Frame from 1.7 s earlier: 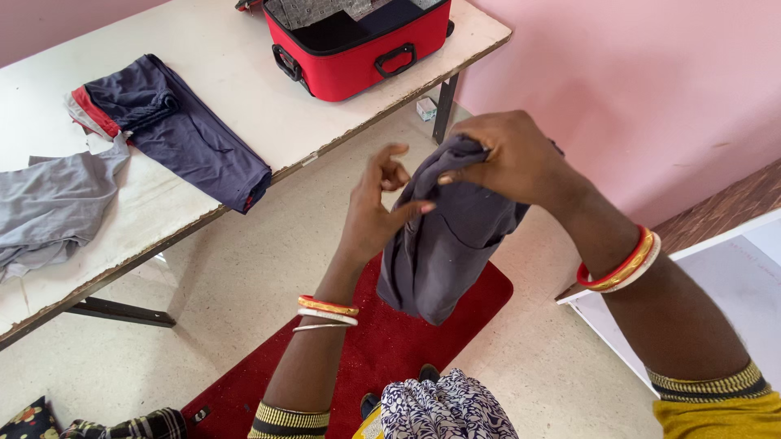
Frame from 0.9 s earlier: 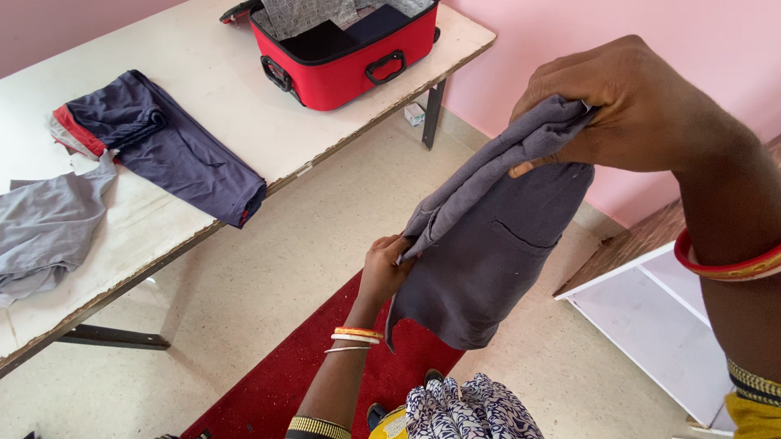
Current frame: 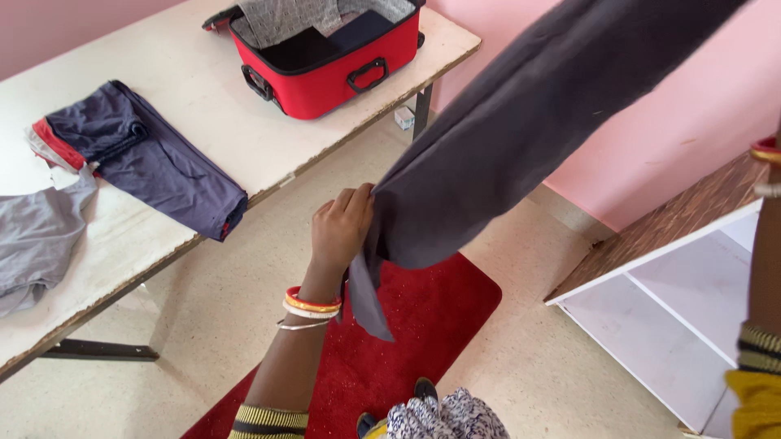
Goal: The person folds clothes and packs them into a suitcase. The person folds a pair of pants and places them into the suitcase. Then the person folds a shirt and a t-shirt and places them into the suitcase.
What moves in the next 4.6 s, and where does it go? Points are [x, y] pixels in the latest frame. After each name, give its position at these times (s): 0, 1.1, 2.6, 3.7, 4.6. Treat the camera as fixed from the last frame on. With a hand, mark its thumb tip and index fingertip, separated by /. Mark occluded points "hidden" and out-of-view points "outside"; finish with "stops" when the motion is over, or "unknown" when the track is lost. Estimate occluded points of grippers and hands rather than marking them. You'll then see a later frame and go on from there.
dark grey pants: [525, 128] [434, 288] [294, 227] [68, 157] [132, 168]
left hand: [371, 198]/[368, 192] [354, 251]/[362, 250] [203, 245]/[206, 225] outside [55, 160]/[31, 156]
right hand: [547, 117]/[547, 108] [447, 288]/[434, 292] [364, 165]/[354, 162] [137, 80]/[123, 52] [129, 96]/[126, 94]

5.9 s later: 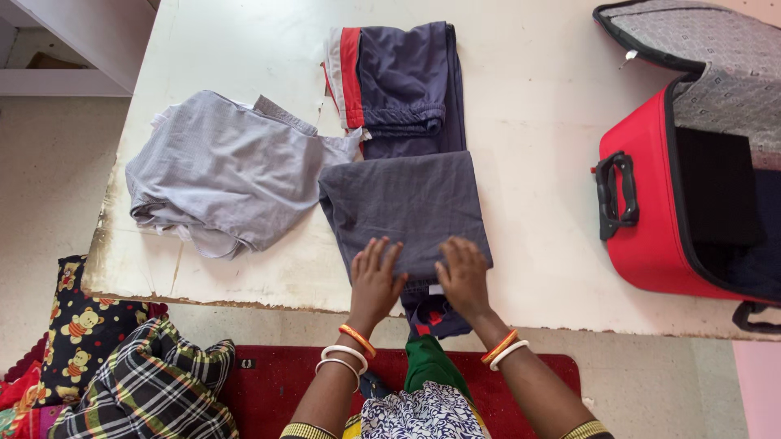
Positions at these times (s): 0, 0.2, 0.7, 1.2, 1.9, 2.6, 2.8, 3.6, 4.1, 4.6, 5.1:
dark grey pants: [405, 213] [407, 216] [417, 219] [408, 226] [411, 224] [420, 220] [424, 216] [439, 210] [448, 207] [444, 216] [451, 211]
left hand: [400, 268]/[385, 242] [414, 279]/[411, 257] [402, 230]/[397, 209] [361, 232]/[325, 225] [374, 265]/[371, 272] [400, 244]/[381, 223] [403, 246]/[390, 219] [416, 256]/[403, 206] [451, 248]/[451, 206] [458, 195]/[501, 182] [442, 195]/[464, 194]
right hand: [439, 266]/[444, 248] [437, 264]/[437, 251] [431, 207]/[428, 189] [419, 199]/[423, 165] [392, 266]/[394, 242] [426, 159]/[420, 155] [438, 173]/[422, 171] [448, 241]/[435, 229] [452, 235]/[461, 220] [456, 249]/[469, 229] [457, 231]/[464, 219]

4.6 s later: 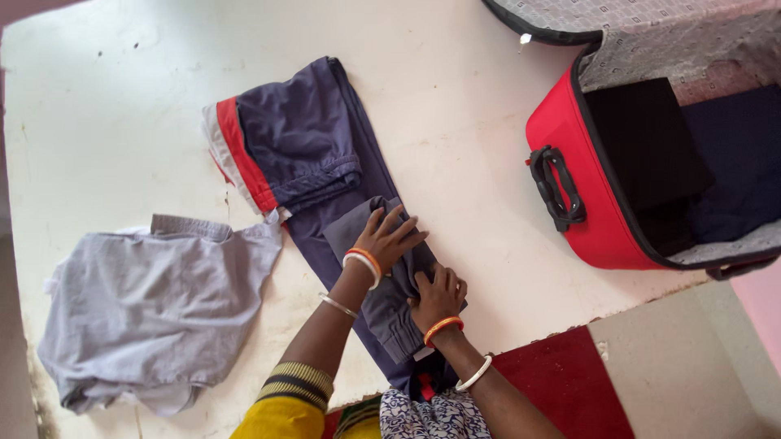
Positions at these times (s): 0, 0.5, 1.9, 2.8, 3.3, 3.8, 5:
dark grey pants: [388, 274] [390, 269] [602, 289] outside [745, 55] [707, 68] [717, 83]
left hand: [395, 246]/[430, 223] [378, 251]/[400, 243] [607, 279]/[651, 259] outside [736, 64]/[731, 67] [713, 87]/[713, 83] [739, 74]/[705, 46]
right hand: [413, 300]/[419, 274] [404, 291]/[405, 278] [656, 313]/[654, 302] outside outside [744, 80]/[745, 78] [754, 71]/[751, 45]

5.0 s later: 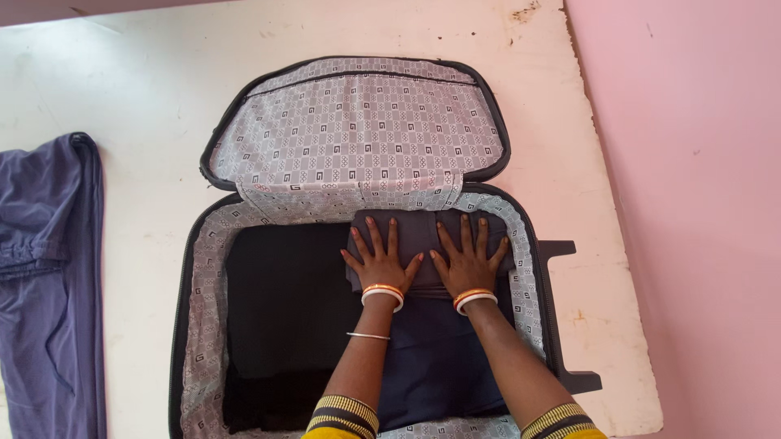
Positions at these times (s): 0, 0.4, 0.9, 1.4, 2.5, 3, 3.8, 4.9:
dark grey pants: [427, 250] [425, 250] [427, 239] [420, 248] [295, 280] stops
navy track pants with red and white stripes: [51, 268] [51, 268] [51, 268] [51, 268] [51, 268] [40, 275] outside outside
left hand: [422, 253]/[392, 217] [420, 262]/[396, 224] [419, 293]/[407, 242] [411, 300]/[404, 250] outside [44, 335]/[30, 309] outside outside
right hand: [433, 254]/[440, 225] [432, 254]/[442, 226] [421, 297]/[427, 257] [429, 288]/[432, 249] outside [5, 302]/outside outside outside

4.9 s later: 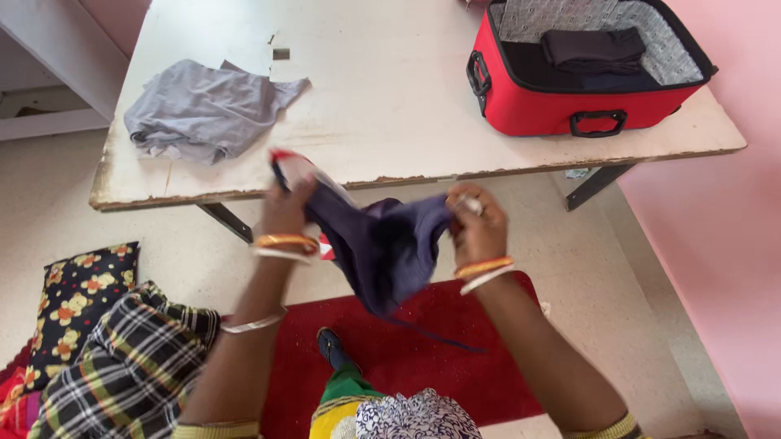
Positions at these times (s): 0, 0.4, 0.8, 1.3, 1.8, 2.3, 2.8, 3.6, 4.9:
navy track pants with red and white stripes: [384, 250] [415, 279] [418, 334] [422, 324] [419, 307] [423, 323] [417, 289] [370, 284] [419, 269]
left hand: [312, 174]/[307, 178] [315, 220]/[320, 209] [299, 256]/[285, 248] [299, 236]/[288, 218] [422, 238]/[411, 226] [419, 266]/[417, 256] [412, 232]/[417, 218] [322, 224]/[351, 203] [415, 217]/[411, 176]
right hand: [453, 202]/[458, 191] [493, 227]/[493, 225] [526, 247]/[522, 251] [612, 214]/[590, 230] [431, 215]/[435, 210] [420, 264]/[424, 211] [440, 270]/[471, 215] [417, 308]/[425, 275] [418, 220]/[426, 185]

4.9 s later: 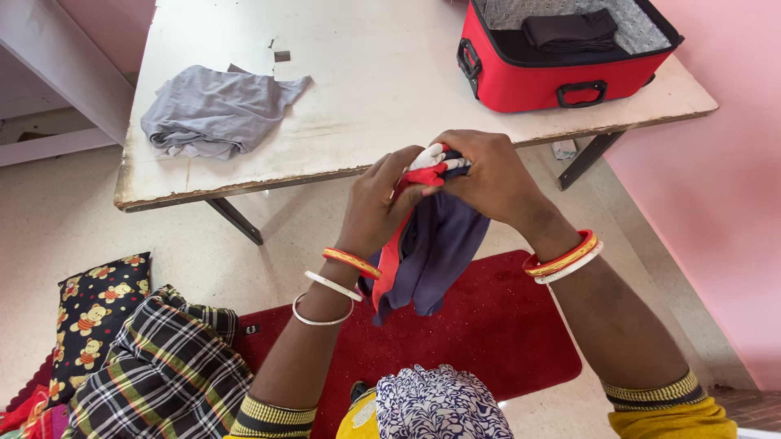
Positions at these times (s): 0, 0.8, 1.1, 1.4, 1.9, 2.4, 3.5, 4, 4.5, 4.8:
navy track pants with red and white stripes: [430, 238] [492, 205] [531, 185] [585, 111] [476, 251] [484, 256] [487, 257] [478, 228] [431, 140] [384, 56]
left hand: [422, 188]/[415, 150] [428, 284]/[415, 280] [374, 245]/[368, 230] [413, 165]/[416, 152] [527, 328]/[534, 314] [416, 230]/[420, 226] [414, 205]/[417, 210] [390, 187]/[391, 167] [341, 97]/[344, 83] [300, 5]/[302, 4]
right hand: [426, 184]/[430, 152] [505, 126]/[523, 84] [645, 83]/[661, 57] [614, 131]/[629, 108] [475, 269]/[475, 257] [480, 265]/[467, 254] [558, 235]/[534, 233] [588, 181]/[572, 171] [544, 72]/[538, 59] [484, 12]/outside

